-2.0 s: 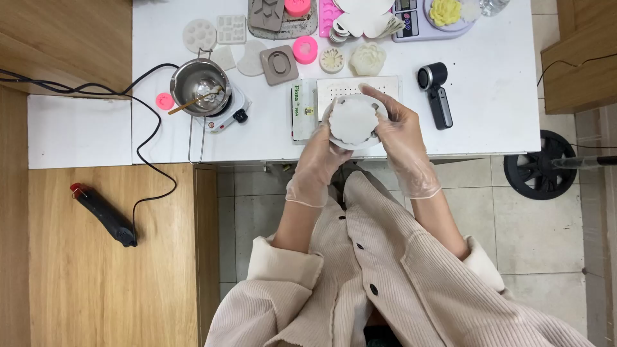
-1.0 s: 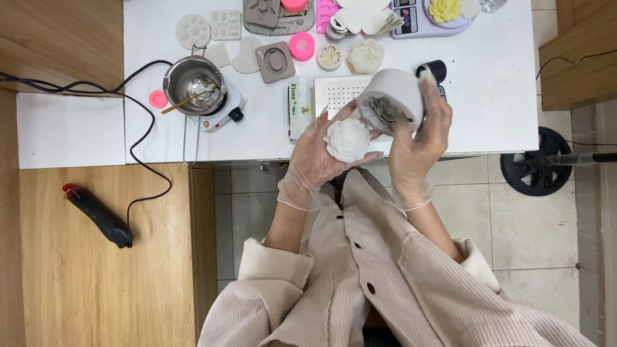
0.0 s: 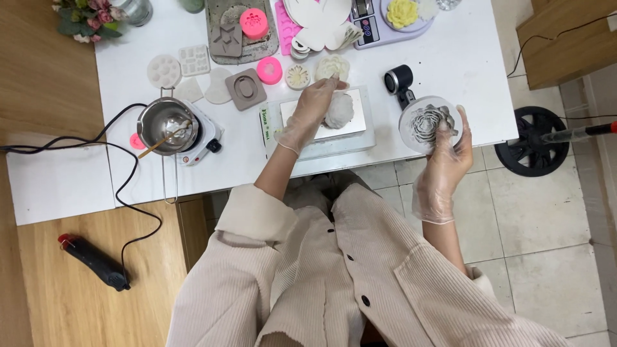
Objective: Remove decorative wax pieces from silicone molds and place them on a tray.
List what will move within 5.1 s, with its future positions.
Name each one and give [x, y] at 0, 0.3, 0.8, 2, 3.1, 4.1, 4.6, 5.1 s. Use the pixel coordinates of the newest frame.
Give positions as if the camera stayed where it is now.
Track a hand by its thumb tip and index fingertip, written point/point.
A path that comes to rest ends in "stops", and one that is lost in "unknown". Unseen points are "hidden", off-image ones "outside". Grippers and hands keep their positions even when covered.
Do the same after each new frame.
grey silicone rose mold: [430, 124] [436, 125] [430, 126] [200, 65] [165, 49] stops
large white wax rose: [337, 110] [342, 107] [342, 124] [342, 124] [342, 124] [342, 124] [342, 124] [345, 130]
left hand: [335, 74]/[346, 88] [344, 76]/[349, 91] [334, 79]/[337, 89] [182, 71]/[191, 72] [157, 50]/[139, 56] [273, 166]/[282, 150] [272, 218]/[282, 206] [281, 215]/[293, 205]
right hand: [440, 124]/[457, 106] [445, 124]/[461, 111] [443, 126]/[450, 115] [414, 137]/[411, 125] [385, 127]/[386, 121] [350, 174]/[378, 129] [321, 145]/[350, 97] [333, 144]/[359, 94]

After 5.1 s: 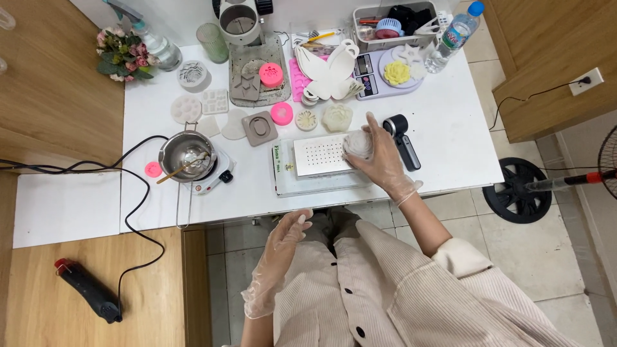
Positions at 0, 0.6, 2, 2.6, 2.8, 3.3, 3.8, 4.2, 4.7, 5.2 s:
large white wax rose: [358, 146] [354, 149] [342, 138] [342, 138] [342, 138] [342, 138] [342, 138] [355, 134] [359, 127] [415, 43]
round white multi-cavity silicone mold: [186, 109] [186, 109] [186, 109] [186, 109] [186, 109] [184, 108] [156, 62] [213, 62] [282, 174] [281, 175]
left hand: [300, 220]/[310, 212] [297, 191]/[306, 190] unknown
right hand: [346, 158]/[371, 114] [346, 166]/[363, 119] [393, 148]/[397, 117] [395, 160]/[398, 131] [396, 161]/[398, 131] [392, 159]/[395, 131] [369, 170]/[384, 129] [345, 153]/[364, 117] [346, 142]/[373, 105] [404, 58]/[440, 35]

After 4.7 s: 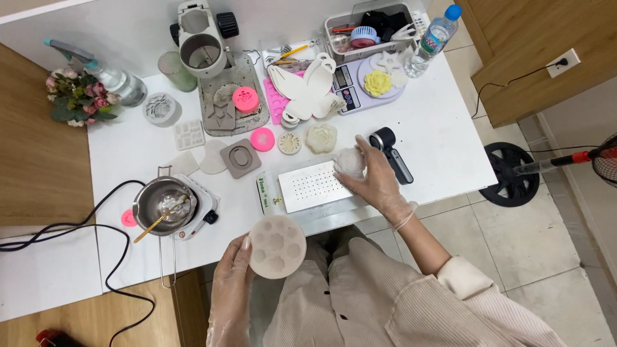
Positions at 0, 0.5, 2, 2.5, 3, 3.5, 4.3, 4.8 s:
large white wax rose: [349, 163] [392, 65] [382, 114] hidden hidden hidden hidden hidden
round white multi-cavity silicone mold: [276, 247] [273, 235] [331, 257] [344, 285] [351, 294] [329, 302] [327, 320] [329, 320]
left hand: [243, 236]/[257, 236] [241, 230]/[252, 229] [301, 246]/[309, 228] [315, 267]/[324, 255] [315, 272]/[329, 260] [316, 273]/[323, 258] [325, 294]/[324, 299] [324, 293]/[323, 293]
right hand: [337, 178]/[360, 136] [383, 79]/[416, 53] [352, 253]/[355, 227] [340, 284]/[343, 261] [367, 274]/[372, 234] [358, 289]/[370, 279] [343, 311]/[350, 285] [339, 309]/[348, 288]

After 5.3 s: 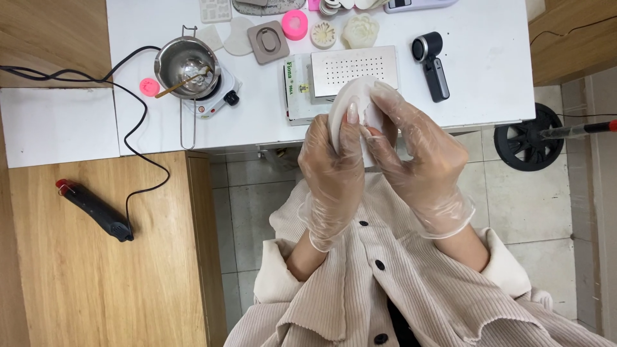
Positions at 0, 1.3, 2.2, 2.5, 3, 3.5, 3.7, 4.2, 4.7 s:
round white multi-cavity silicone mold: [362, 119] [364, 108] [357, 113] [358, 111] [349, 112] [332, 114] [331, 117] [331, 108] [327, 109]
small pale pink wax flower: [370, 116] [362, 108] [360, 118] [369, 116] [392, 90] [397, 60] [389, 58] [380, 69] [389, 50]
left hand: [353, 115]/[350, 126] [335, 110]/[342, 117] [335, 101]/[343, 120] [340, 102]/[353, 113] [322, 99]/[331, 123] [309, 102]/[317, 127] [310, 104]/[319, 125] [308, 94]/[321, 109] [305, 96]/[317, 114]
right hand: [363, 127]/[385, 91] [404, 109]/[408, 77] [356, 133]/[371, 94] [360, 134]/[373, 97] [407, 85]/[391, 74] [407, 52]/[401, 56] [400, 47]/[396, 52] [389, 47]/[391, 44] [393, 58]/[398, 48]

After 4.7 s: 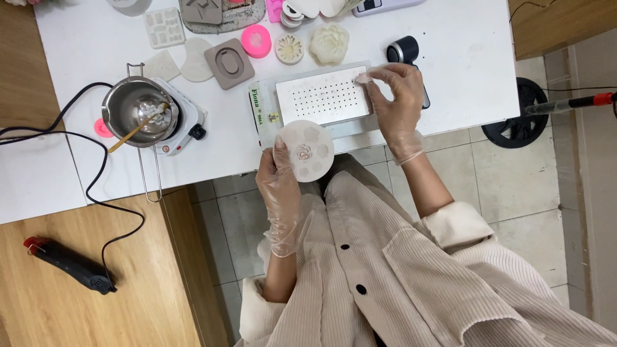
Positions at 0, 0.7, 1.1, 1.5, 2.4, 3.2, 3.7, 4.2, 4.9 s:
round white multi-cavity silicone mold: [304, 151] [308, 154] [325, 156] [344, 161] [343, 206] [348, 191] [346, 195] [343, 188] [341, 192]
left hand: [279, 144]/[294, 155] [281, 149]/[294, 155] [292, 151]/[308, 155] [326, 164]/[328, 144] [345, 202]/[337, 163] [315, 173]/[321, 164] [323, 176]/[329, 171] [319, 169]/[332, 164] [314, 156]/[330, 161]
right hand: [368, 86]/[372, 76] [360, 91]/[370, 70] [365, 120]/[359, 102] [371, 157]/[366, 137] [389, 172]/[368, 178] [359, 198]/[371, 173] [343, 191]/[355, 163] [337, 181]/[349, 158] [330, 189]/[343, 161]

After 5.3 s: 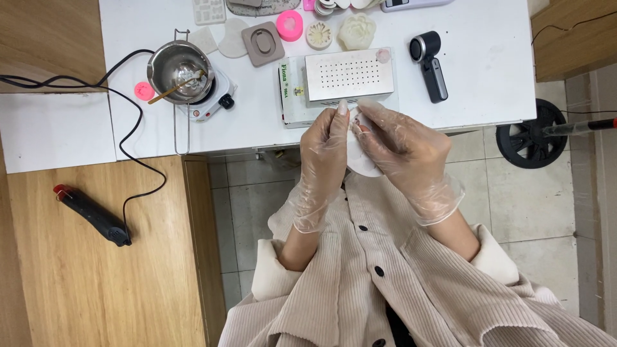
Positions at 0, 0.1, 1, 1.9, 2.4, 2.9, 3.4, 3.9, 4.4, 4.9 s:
round white multi-cavity silicone mold: [362, 141] [361, 138] [351, 131] [346, 130] [347, 128] [361, 130] [357, 137] [378, 141] [367, 120] [367, 128]
small pale pink wax flower: [362, 122] [360, 116] [401, 79] [392, 75] [387, 80] stops
left hand: [344, 109]/[355, 126] [342, 109]/[352, 126] [328, 110]/[330, 129] [319, 111]/[327, 129] [317, 113]/[327, 129] [342, 121]/[348, 117] [338, 120]/[346, 115] [345, 125]/[354, 120] [334, 114]/[348, 120] [335, 119]/[350, 130]
right hand: [359, 126]/[368, 101] [360, 120]/[366, 99] [409, 73]/[407, 68] [395, 80]/[404, 70] [404, 91]/[406, 81] [381, 123]/[382, 103] [360, 141]/[371, 110] [388, 128]/[402, 103] [368, 141]/[379, 115] [357, 152]/[371, 121]

